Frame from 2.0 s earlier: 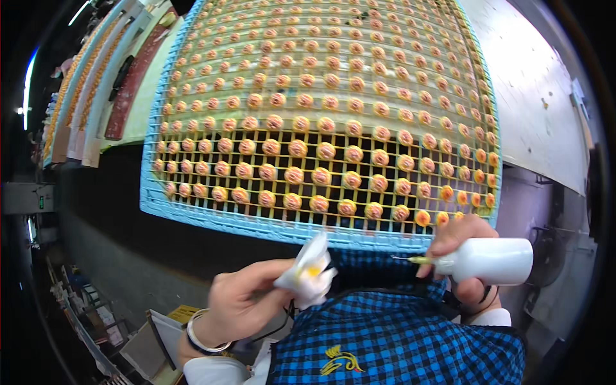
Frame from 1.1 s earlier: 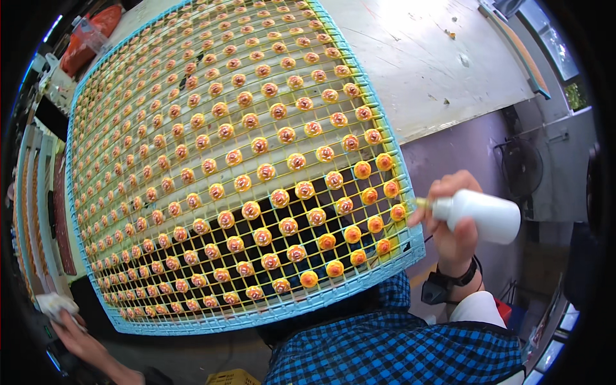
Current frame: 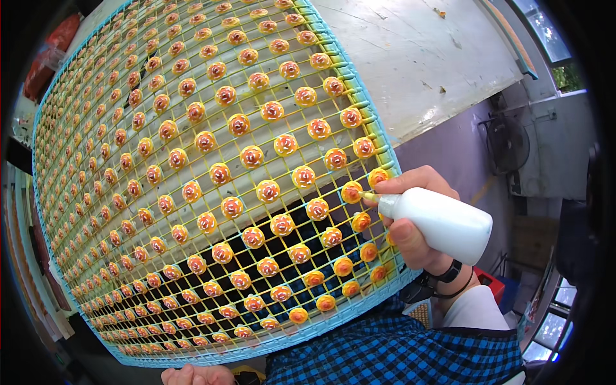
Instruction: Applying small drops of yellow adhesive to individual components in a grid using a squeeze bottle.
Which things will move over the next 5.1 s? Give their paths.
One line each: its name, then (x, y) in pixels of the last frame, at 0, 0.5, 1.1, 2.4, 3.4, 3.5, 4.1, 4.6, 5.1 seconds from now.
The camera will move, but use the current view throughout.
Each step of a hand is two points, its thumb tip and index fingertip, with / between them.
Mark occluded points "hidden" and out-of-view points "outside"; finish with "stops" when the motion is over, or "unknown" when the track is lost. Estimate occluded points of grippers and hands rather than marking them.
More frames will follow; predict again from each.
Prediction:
white squeeze bottle with needle tip: (440, 224) (439, 224) (436, 230) (434, 237) (435, 240) (435, 240) (439, 240) (441, 240) (446, 233)
right hand: (383, 223)/(388, 195) (379, 228)/(386, 194) (379, 238)/(384, 204) (374, 245)/(384, 207) (378, 246)/(389, 210) (378, 246)/(389, 210) (381, 246)/(391, 213) (385, 247)/(393, 211) (392, 235)/(395, 207)

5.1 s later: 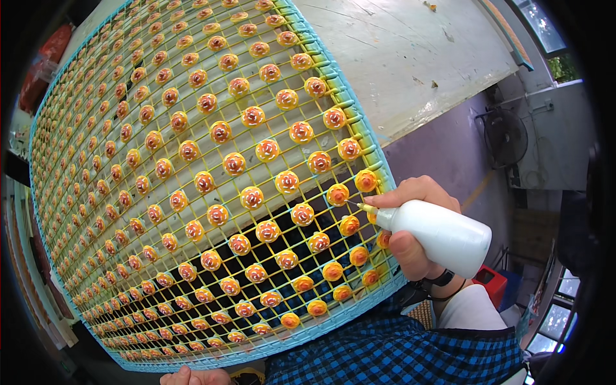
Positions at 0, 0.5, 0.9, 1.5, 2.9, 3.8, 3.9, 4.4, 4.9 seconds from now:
right hand: (381, 239)/(386, 209) (386, 230)/(388, 199) (381, 230)/(387, 199) (373, 229)/(380, 196) (377, 241)/(380, 203) (374, 247)/(378, 207) (373, 247)/(378, 209) (380, 242)/(382, 209) (388, 232)/(390, 201)

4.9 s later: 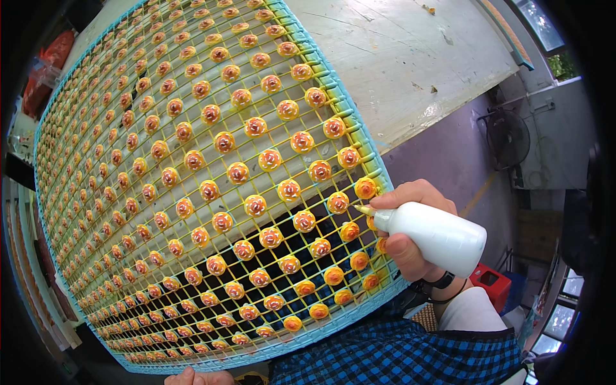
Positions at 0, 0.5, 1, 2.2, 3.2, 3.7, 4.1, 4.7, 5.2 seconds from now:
white squeeze bottle with needle tip: (434, 237) (443, 190) (447, 165) (451, 179) (431, 228) (429, 232) (437, 237) stops
left hand: outside/(198, 373) (90, 355)/(85, 350) (33, 205)/(25, 207) unknown
right hand: (378, 240)/(382, 209) (442, 178)/(408, 174) (457, 149)/(432, 153) (458, 162)/(415, 163) (382, 221)/(385, 194) (377, 224)/(382, 194) (394, 232)/(392, 206) (388, 232)/(390, 207) (398, 233)/(399, 202)

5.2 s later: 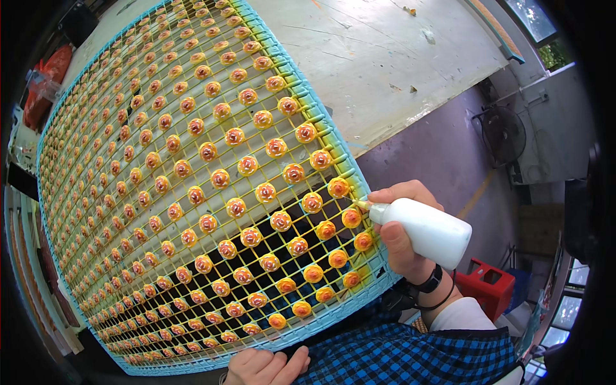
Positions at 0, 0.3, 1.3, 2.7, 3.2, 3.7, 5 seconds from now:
white squeeze bottle with needle tip: (424, 230) (426, 229) (429, 227) (421, 213) (417, 218) (421, 218) (429, 204)
right hand: (379, 227)/(382, 198) (384, 223)/(384, 195) (386, 218)/(386, 191) (384, 210)/(379, 178) (364, 211)/(370, 189) (371, 210)/(374, 188) (403, 186)/(380, 166)

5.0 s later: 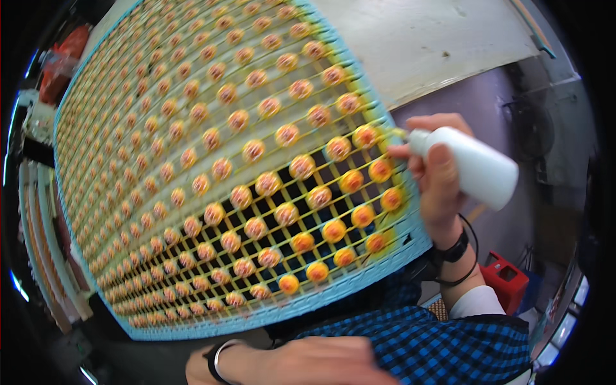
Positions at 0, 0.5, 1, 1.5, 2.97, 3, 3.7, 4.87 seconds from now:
white squeeze bottle with needle tip: (469, 166) (475, 162) (479, 170) (470, 183) (463, 186) (464, 186) (469, 187) (463, 184)
right hand: (443, 138)/(416, 121) (460, 126)/(422, 112) (457, 145)/(433, 118) (428, 175)/(418, 149) (411, 180)/(412, 151) (410, 180)/(411, 151) (420, 181)/(417, 152) (406, 175)/(411, 148)

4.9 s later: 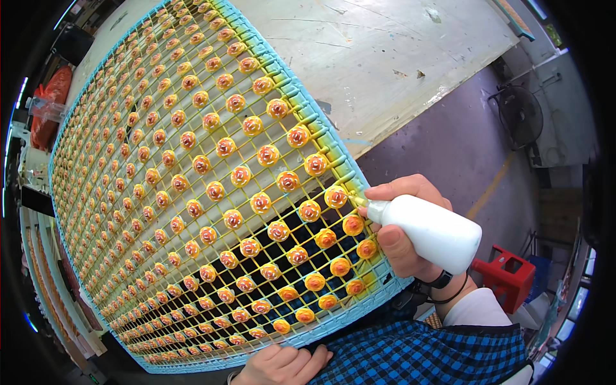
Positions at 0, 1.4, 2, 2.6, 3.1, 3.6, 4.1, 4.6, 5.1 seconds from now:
white squeeze bottle with needle tip: (428, 231) (443, 280) (412, 291) (404, 284) (432, 265) (414, 275) (417, 274) (419, 272) (423, 271)
right hand: (368, 233)/(377, 199) (388, 296)/(385, 246) (350, 300)/(363, 253) (345, 292)/(359, 252) (379, 283)/(381, 237) (360, 291)/(366, 249) (363, 291)/(370, 252) (367, 285)/(373, 246) (370, 288)/(375, 247)

